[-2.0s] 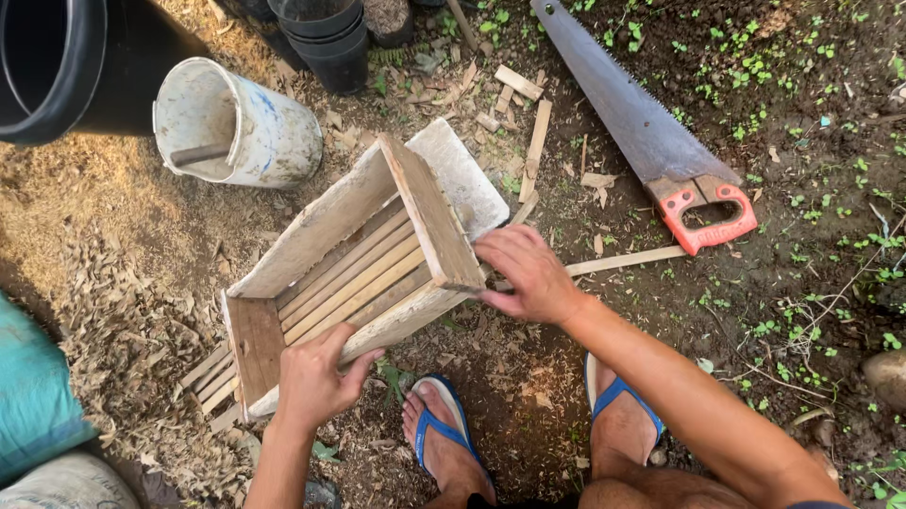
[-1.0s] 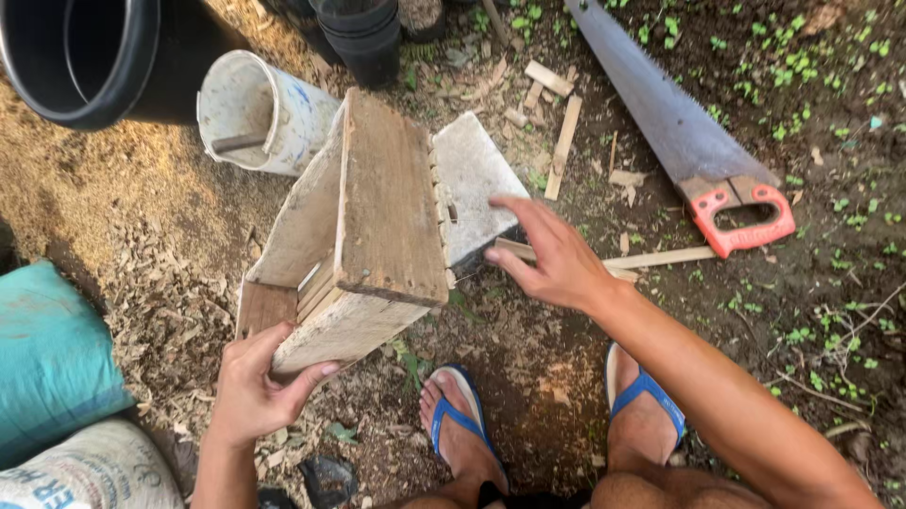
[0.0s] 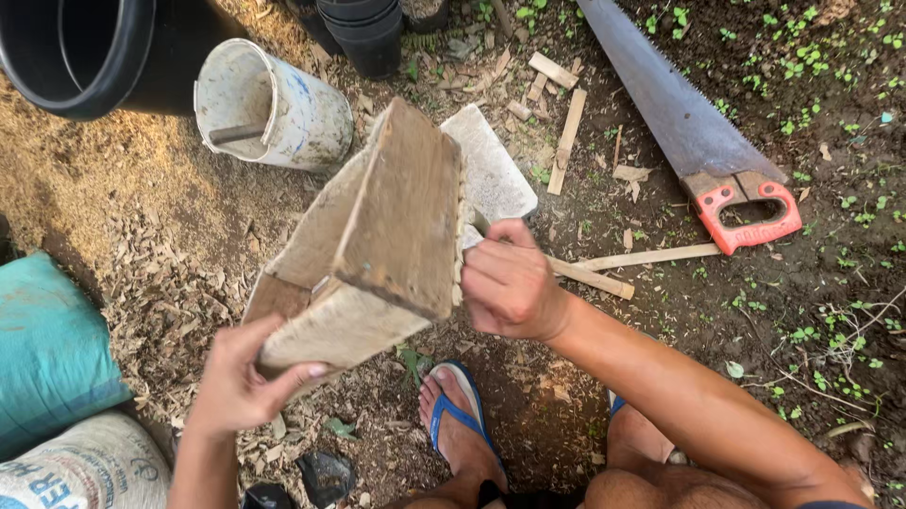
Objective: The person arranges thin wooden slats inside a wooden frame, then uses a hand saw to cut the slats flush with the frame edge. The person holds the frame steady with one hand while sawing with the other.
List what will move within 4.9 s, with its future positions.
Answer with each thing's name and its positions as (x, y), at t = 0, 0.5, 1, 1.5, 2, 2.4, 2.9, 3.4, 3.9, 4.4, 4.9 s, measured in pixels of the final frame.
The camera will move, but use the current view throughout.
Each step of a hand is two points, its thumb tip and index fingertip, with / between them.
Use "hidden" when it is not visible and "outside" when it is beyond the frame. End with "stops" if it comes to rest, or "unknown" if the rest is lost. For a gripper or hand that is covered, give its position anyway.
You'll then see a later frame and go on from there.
wooden crate frame with slats: (368, 247) (253, 202) (305, 219) (270, 188) (327, 256) (344, 239) (342, 244) (385, 241) (388, 240) (386, 231) (395, 226)
short brown slat offcut: (583, 276) (583, 276) (583, 276) (583, 276) (583, 276) (556, 266) (563, 114) (535, 112) stops
long pale slat offcut: (644, 257) (644, 257) (644, 257) (644, 257) (644, 257) (616, 269) (580, 119) (598, 134) stops
left hand: (322, 367)/(320, 350) (175, 282)/(189, 232) (237, 301)/(240, 244) (218, 265)/(220, 213) (279, 215)/(299, 215) (324, 217)/(324, 233) (309, 213)/(322, 213) (350, 171)/(364, 195) (349, 160)/(367, 186) (356, 160)/(375, 183) (362, 159)/(379, 180)
right hand: (473, 288)/(471, 295) (460, 270)/(463, 261) (431, 137)/(441, 111) (491, 250)/(486, 246) (588, 182)/(590, 164) (605, 273)/(608, 247) (603, 183)/(612, 163) (529, 182)/(531, 167) (446, 328)/(437, 329) (498, 189)/(508, 167) (484, 216)/(482, 212)

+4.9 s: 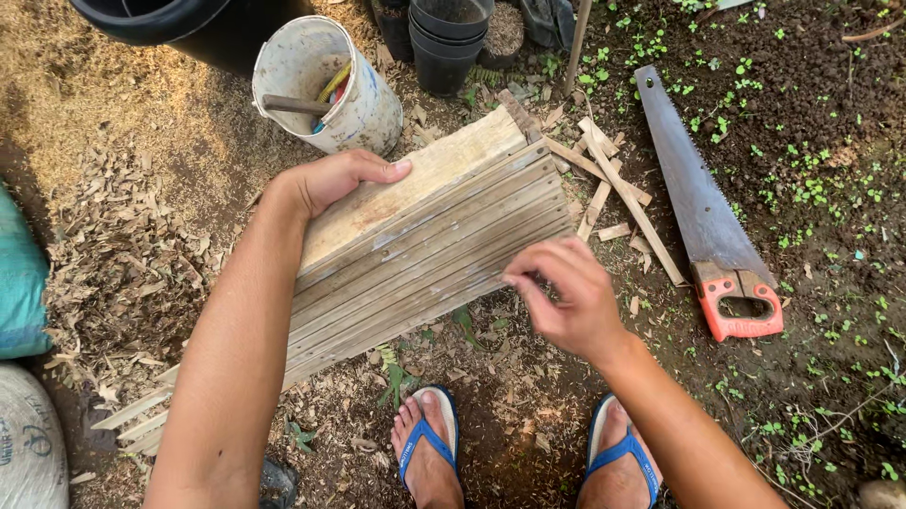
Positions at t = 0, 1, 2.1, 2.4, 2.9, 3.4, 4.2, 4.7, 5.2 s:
left hand: (409, 167)/(411, 191) (406, 173)/(408, 196) (414, 179)/(410, 201) (413, 178)/(415, 201) (412, 178)/(413, 202) (410, 182)/(412, 204) (412, 188)/(411, 210) (409, 184)/(409, 207) (413, 190)/(411, 206)
right hand: (522, 254)/(523, 249) (552, 242)/(557, 231) (547, 237)/(555, 230) (549, 237)/(556, 235) (528, 263)/(520, 257) (569, 213)/(583, 187) (557, 184)/(568, 195) (557, 208)/(569, 208) (554, 191)/(567, 198)

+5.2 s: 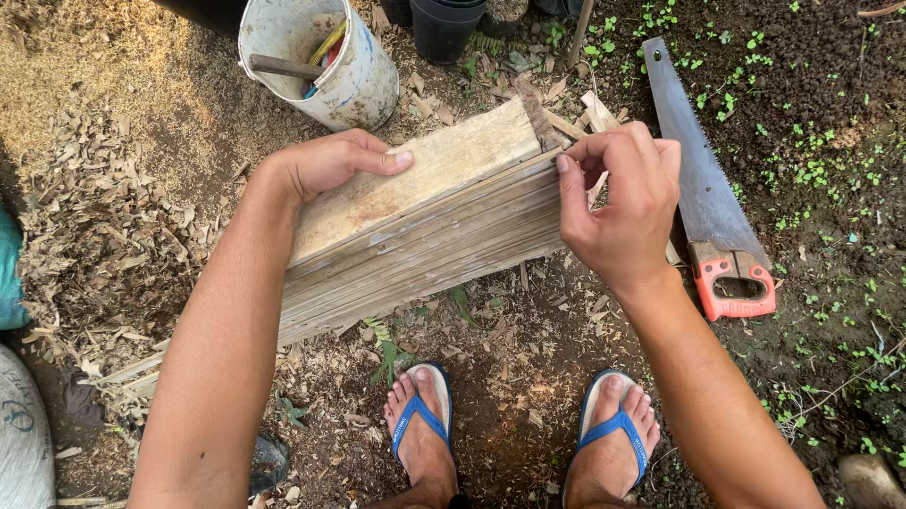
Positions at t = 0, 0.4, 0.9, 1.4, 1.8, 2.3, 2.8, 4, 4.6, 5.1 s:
wooden crate frame with slats: (413, 219) (421, 222) (420, 216) (416, 216) (409, 219) (396, 268) (380, 214) (413, 255) (401, 251) (399, 253)
left hand: (410, 161)/(407, 179) (408, 145)/(411, 172) (406, 157)/(404, 181) (402, 156)/(399, 182) (385, 155)/(390, 176) (240, 376)/(244, 300) (407, 344)/(372, 315) (413, 348)/(412, 332) (394, 365)/(388, 336) (390, 359)/(385, 336)
right hand: (557, 161)/(570, 168) (498, 256)/(506, 250) (572, 151)/(582, 146) (586, 149)/(577, 143) (584, 241)/(584, 204) (572, 252)/(578, 192) (586, 214)/(572, 183) (537, 253)/(530, 239) (547, 244)/(537, 236) (541, 241)/(535, 239)

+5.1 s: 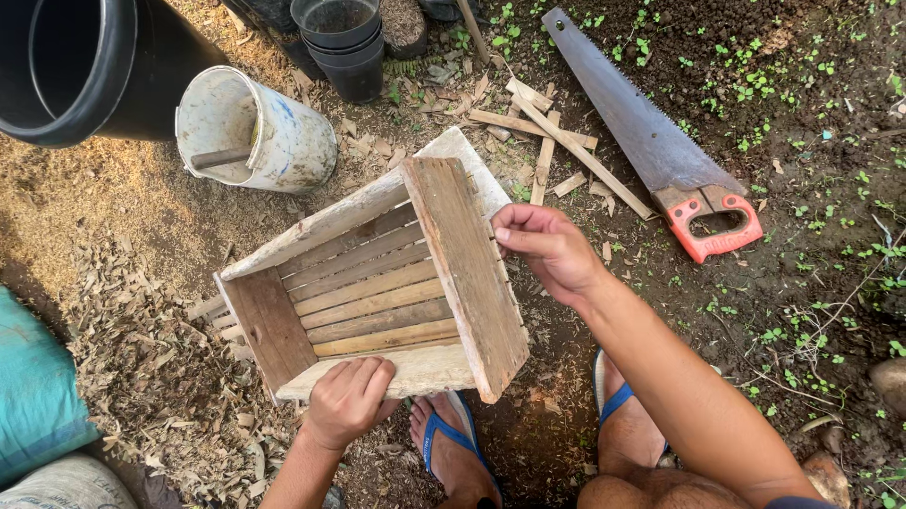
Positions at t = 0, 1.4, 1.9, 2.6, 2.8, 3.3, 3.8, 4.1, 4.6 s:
wooden crate frame with slats: (379, 286) (235, 282) (211, 266) (97, 217) (259, 264) (436, 231) (458, 205) (429, 231) (426, 229)
left hand: (399, 385)/(387, 365) (113, 401)/(148, 297) (115, 353)/(132, 265) outside (97, 254)/(138, 227) (329, 206)/(339, 192) (298, 295)/(287, 295) (350, 305)/(346, 301) (344, 295)/(340, 288)
right hand: (501, 237)/(496, 237) (331, 60)/(332, 41) (404, 79)/outside (563, 235)/(557, 149) (585, 125)/(579, 99) (538, 63)/(529, 49) (540, 87)/(546, 74) (550, 174)/(567, 148) (536, 184)/(543, 150)

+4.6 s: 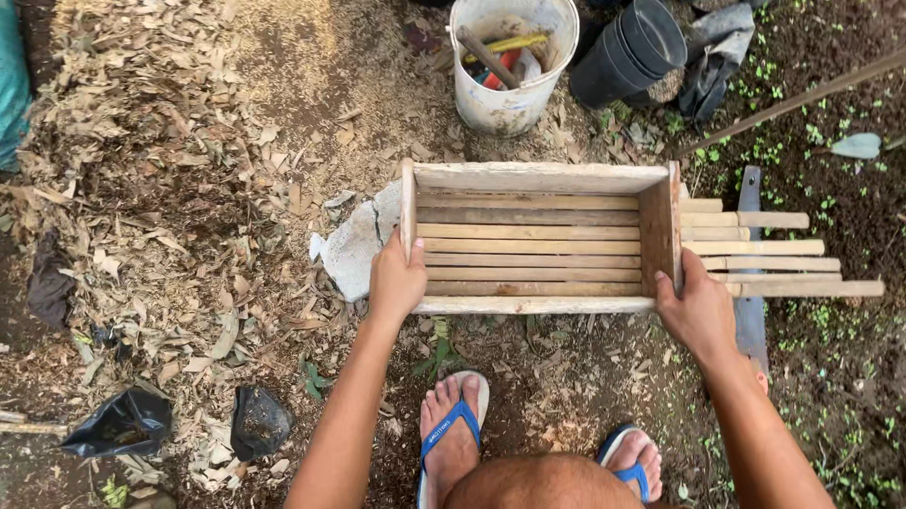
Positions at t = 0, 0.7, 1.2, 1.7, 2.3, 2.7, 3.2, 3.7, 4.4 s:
wooden crate frame with slats: (538, 240) (516, 244) (501, 234) (593, 230) (585, 224) (527, 223) (541, 219) (585, 241) (567, 243)
hand saw with red handle: (750, 311) (750, 311) (750, 311) (750, 311) (750, 311) (737, 325) (720, 365) (737, 358) (737, 358)
long wooden stake: (800, 100) (800, 100) (800, 100) (800, 100) (800, 100) (800, 100) (800, 100) (800, 100) (772, 109)
left hand: (418, 240)/(408, 229) (406, 235)/(363, 199) (508, 312)/(504, 285) (580, 305)/(578, 285) (560, 299)/(549, 268) (458, 303)/(459, 277) (455, 300)/(468, 272) (588, 196)/(592, 150) (605, 203)/(566, 188)
right hand: (656, 273)/(674, 252) (713, 325)/(713, 330) (672, 396)/(704, 384) (673, 397)/(704, 394) (668, 391)/(689, 374) (680, 386)/(696, 378) (691, 425)/(710, 421) (776, 278)/(794, 267) (791, 85)/(780, 94)

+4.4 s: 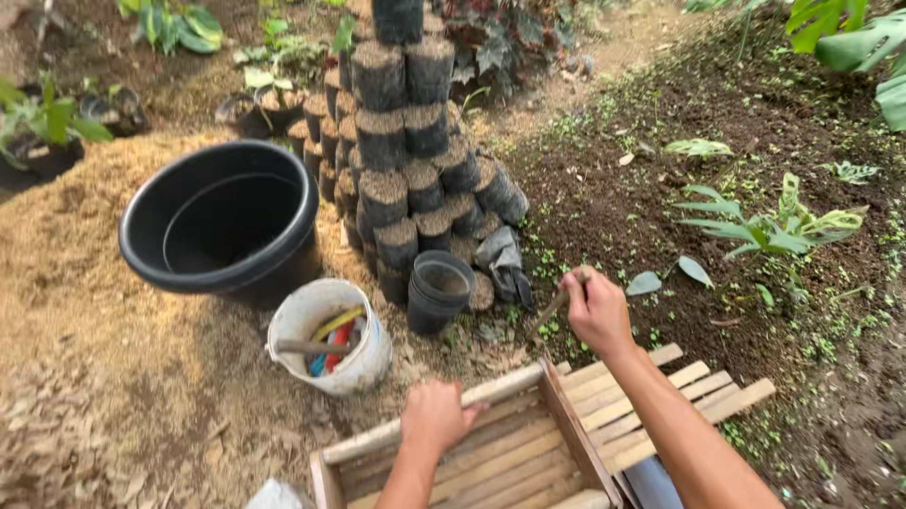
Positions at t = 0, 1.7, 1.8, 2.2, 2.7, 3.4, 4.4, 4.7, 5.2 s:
wooden crate frame with slats: (474, 460) (447, 482) (438, 465) (438, 460) (415, 459) (415, 465) (436, 449) (442, 451) (446, 447)
hand saw with red handle: (651, 484) (651, 484) (651, 484) (651, 484) (651, 484) (651, 484) outside outside outside
long wooden stake: (556, 301) hidden hidden outside outside outside outside stops
left hand: (488, 407)/(452, 404) (467, 411)/(441, 397) (460, 408)/(431, 398) (435, 402)/(407, 384) (414, 406)/(388, 385) (418, 409)/(391, 388) (444, 396)/(413, 383) (445, 400)/(422, 372) (453, 400)/(431, 383)

